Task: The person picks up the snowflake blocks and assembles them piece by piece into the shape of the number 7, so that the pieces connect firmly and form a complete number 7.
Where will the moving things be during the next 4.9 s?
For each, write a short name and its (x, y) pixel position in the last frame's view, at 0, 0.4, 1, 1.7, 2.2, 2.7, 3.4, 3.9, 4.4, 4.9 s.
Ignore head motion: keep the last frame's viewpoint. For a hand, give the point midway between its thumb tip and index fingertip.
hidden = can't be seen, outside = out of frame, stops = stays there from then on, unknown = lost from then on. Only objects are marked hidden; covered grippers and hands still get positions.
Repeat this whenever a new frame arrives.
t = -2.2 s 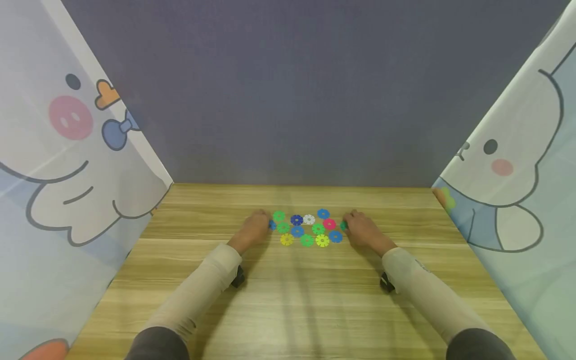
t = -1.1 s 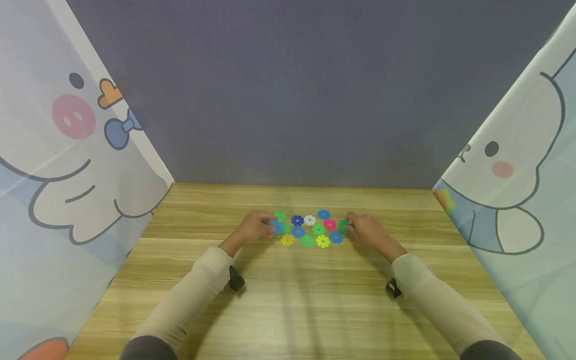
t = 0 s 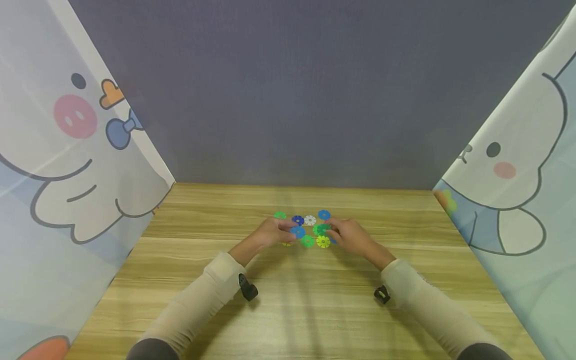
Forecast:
dark green snowflake block: (323, 230) (317, 232) (313, 234) (313, 236) (311, 236) (311, 237) (313, 230) (310, 231) stops
right hand: (325, 232) (320, 237) (316, 240) (314, 242) (311, 241) (315, 241) (315, 237) (325, 227) (334, 236) (339, 243)

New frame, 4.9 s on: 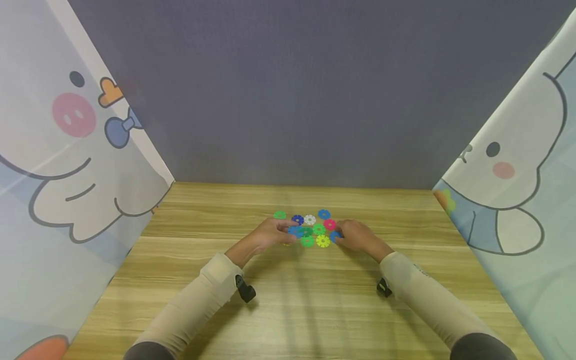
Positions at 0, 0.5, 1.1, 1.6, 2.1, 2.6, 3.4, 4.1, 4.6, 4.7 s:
blue snowflake block: (336, 237) (336, 236) (334, 234) (325, 233) (321, 233) (320, 235) (317, 235) (314, 233) stops
right hand: (339, 242) (339, 241) (337, 234) (325, 231) (323, 233) (322, 235) (319, 235) (318, 230) (324, 228) (324, 229)

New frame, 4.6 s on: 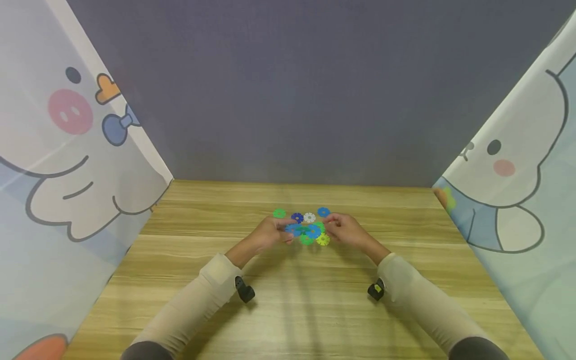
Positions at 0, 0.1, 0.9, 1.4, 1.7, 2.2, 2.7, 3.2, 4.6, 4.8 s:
right hand: (324, 226) (324, 227) (324, 243) (325, 242) (326, 242) (326, 235) (326, 238) stops

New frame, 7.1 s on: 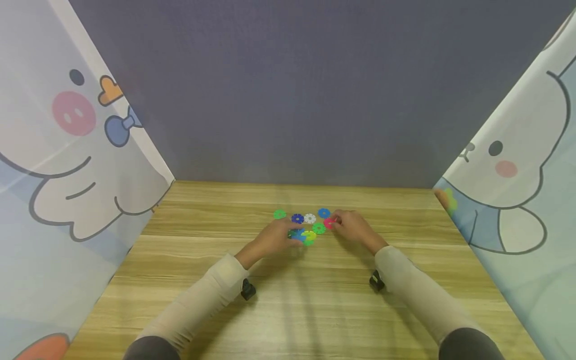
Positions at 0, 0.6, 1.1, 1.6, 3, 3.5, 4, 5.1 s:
dark green snowflake block: (292, 234) (292, 234) (292, 235) (291, 235) (293, 234) (292, 234) hidden (294, 256)
blue snowflake block: (301, 235) (300, 235) (300, 236) (300, 237) (301, 235) (300, 235) (300, 235) (301, 249)
pink snowflake block: (329, 224) (330, 223) (333, 224) (333, 225) (323, 235) (318, 234) stops
right hand: (332, 225) (331, 224) (334, 226) (335, 225) (322, 237) (318, 236) (316, 237) (313, 234)

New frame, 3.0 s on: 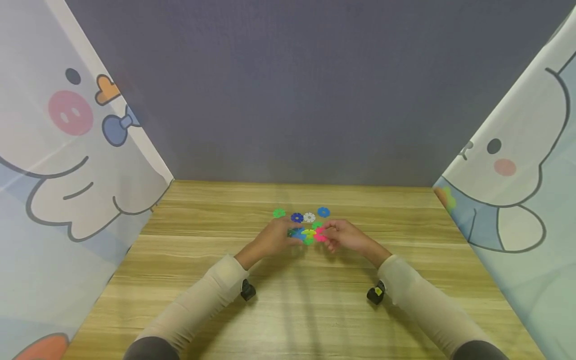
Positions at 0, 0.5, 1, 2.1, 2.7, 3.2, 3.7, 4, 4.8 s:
dark green snowflake block: (292, 233) (291, 233) hidden (293, 255) (294, 262) stops
blue snowflake block: (300, 234) (299, 234) (298, 234) (300, 248) (299, 251) stops
yellow snowflake block: (309, 233) (307, 231) (307, 232) (305, 240) (302, 241) (297, 242) stops
pink snowflake block: (321, 234) (317, 233) (315, 234) (312, 234) (307, 234) (300, 234) stops

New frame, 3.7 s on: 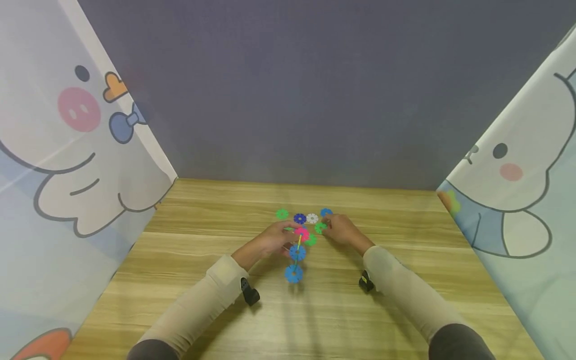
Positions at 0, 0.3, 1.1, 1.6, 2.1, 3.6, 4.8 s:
light green snowflake block: (320, 228) (320, 228) (323, 228) (319, 231) (315, 233) (309, 232) (309, 233)
right hand: (323, 229) (323, 230) (328, 231) (323, 238) (317, 238) (310, 239) (326, 211)

